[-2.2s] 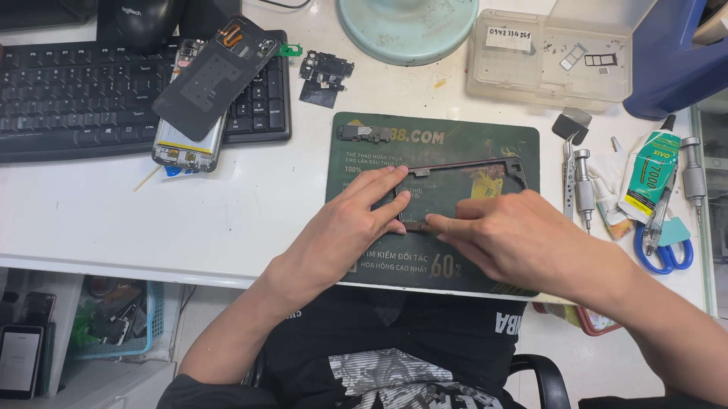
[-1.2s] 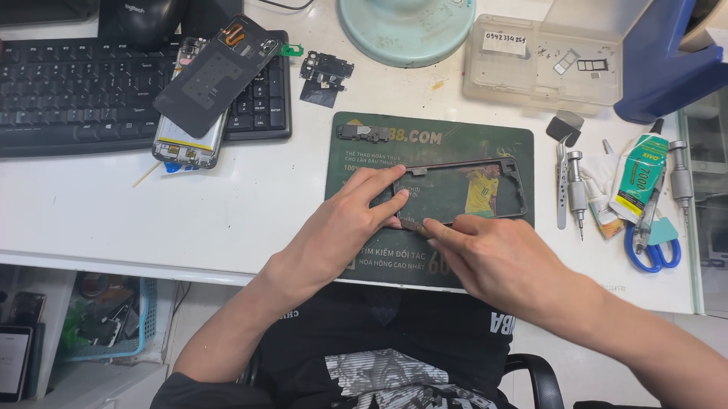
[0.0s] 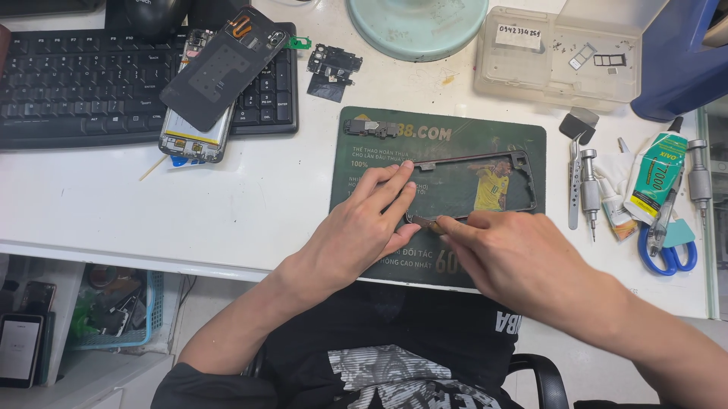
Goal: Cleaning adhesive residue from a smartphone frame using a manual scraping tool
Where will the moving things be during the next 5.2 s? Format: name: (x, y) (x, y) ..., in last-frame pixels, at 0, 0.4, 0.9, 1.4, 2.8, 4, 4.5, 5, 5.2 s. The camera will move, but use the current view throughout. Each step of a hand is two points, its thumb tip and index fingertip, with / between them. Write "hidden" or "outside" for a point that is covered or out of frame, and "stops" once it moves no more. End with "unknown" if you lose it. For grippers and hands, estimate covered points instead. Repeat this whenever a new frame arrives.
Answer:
left hand: (418, 225)/(412, 184) (416, 227)/(410, 163) stops
right hand: (449, 243)/(447, 233) (444, 240)/(446, 233) (435, 234)/(434, 218) (437, 242)/(441, 234) (434, 238)/(444, 234) (433, 235)/(444, 233) (434, 234)/(448, 239) (431, 231)/(444, 230) (435, 231)/(445, 231)

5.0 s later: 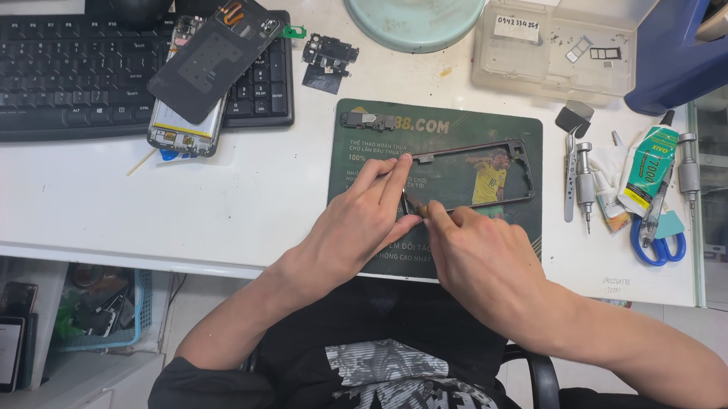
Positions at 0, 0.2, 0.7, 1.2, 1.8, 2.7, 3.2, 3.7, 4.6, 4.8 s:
right hand: (430, 225)/(443, 224) (434, 225)/(443, 225) (430, 232)/(441, 224) (429, 226)/(441, 220) (428, 219)/(439, 213) (427, 215)/(437, 206) (429, 212)/(439, 209) stops

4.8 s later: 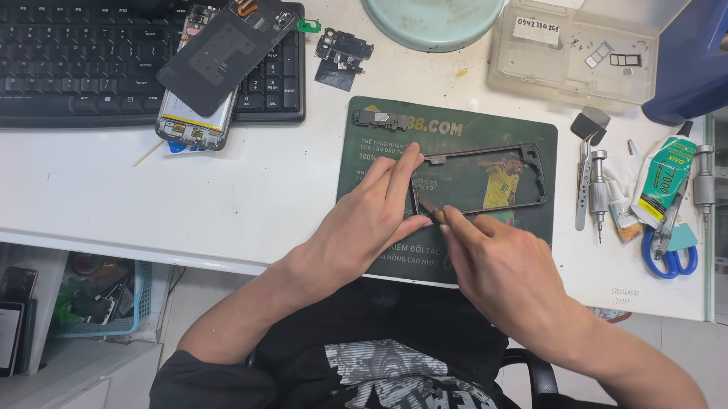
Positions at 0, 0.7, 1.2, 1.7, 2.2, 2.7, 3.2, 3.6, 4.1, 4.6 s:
wooden-handled scraping tool: (438, 216) (434, 204) (433, 207) (500, 214) (487, 273) (543, 224) (504, 181) (471, 214) (528, 193) (591, 223)
left hand: (431, 221)/(418, 147) (429, 221)/(419, 146) (429, 221)/(420, 149) (433, 222)/(430, 147) (446, 271)/(414, 266) (415, 336)/(463, 334) (433, 212)/(415, 191) (441, 219)/(419, 216) (426, 236)/(426, 248) (432, 240)/(444, 220)
right hand: (448, 235)/(448, 218) (439, 220)/(448, 216) (438, 224)/(444, 217) (478, 212)/(473, 194) (477, 280)/(463, 253) (519, 228)/(518, 205) (479, 184)/(466, 163) (462, 217)/(456, 192) (518, 184)/(512, 168) (608, 221)/(584, 207)

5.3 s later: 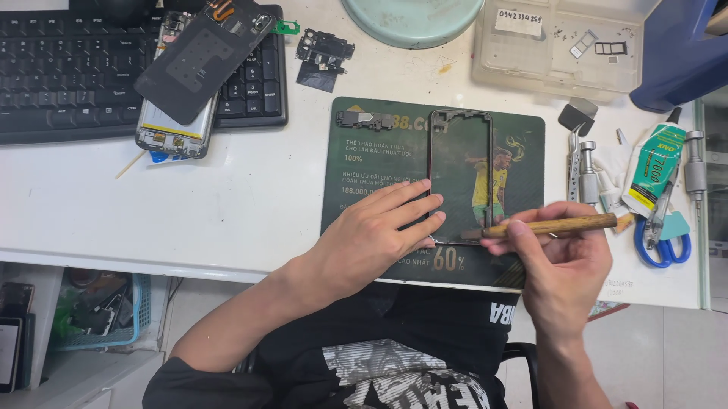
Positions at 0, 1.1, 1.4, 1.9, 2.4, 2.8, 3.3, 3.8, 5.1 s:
right hand: (514, 224)/(543, 215) (501, 220)/(568, 200) (502, 220)/(572, 197) (505, 220)/(577, 195) (501, 219)/(566, 202) (499, 219)/(564, 201) (504, 220)/(572, 204) (502, 219)/(566, 202) (501, 220)/(566, 204)

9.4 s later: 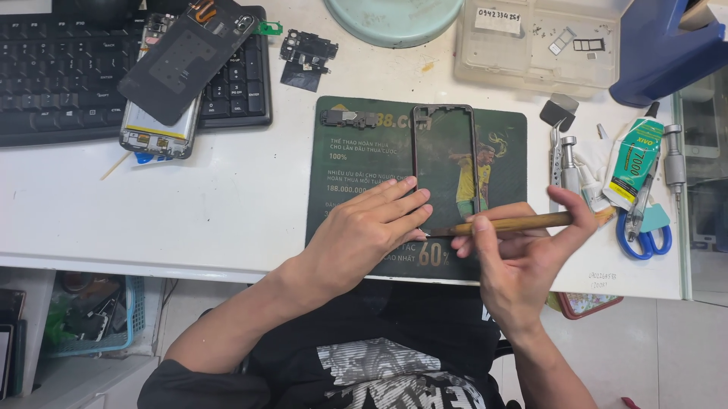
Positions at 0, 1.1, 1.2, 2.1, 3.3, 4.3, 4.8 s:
left hand: (424, 233)/(431, 208) (423, 233)/(429, 208) (422, 233)/(430, 207) (423, 234)/(430, 207) (422, 233)/(430, 208) (404, 224)/(430, 208) (401, 224)/(430, 207)
right hand: (480, 215)/(541, 197) (476, 214)/(536, 192) (475, 211)/(535, 189) (481, 209)/(536, 192) (473, 216)/(526, 197) (472, 216)/(529, 202) (480, 213)/(535, 203)

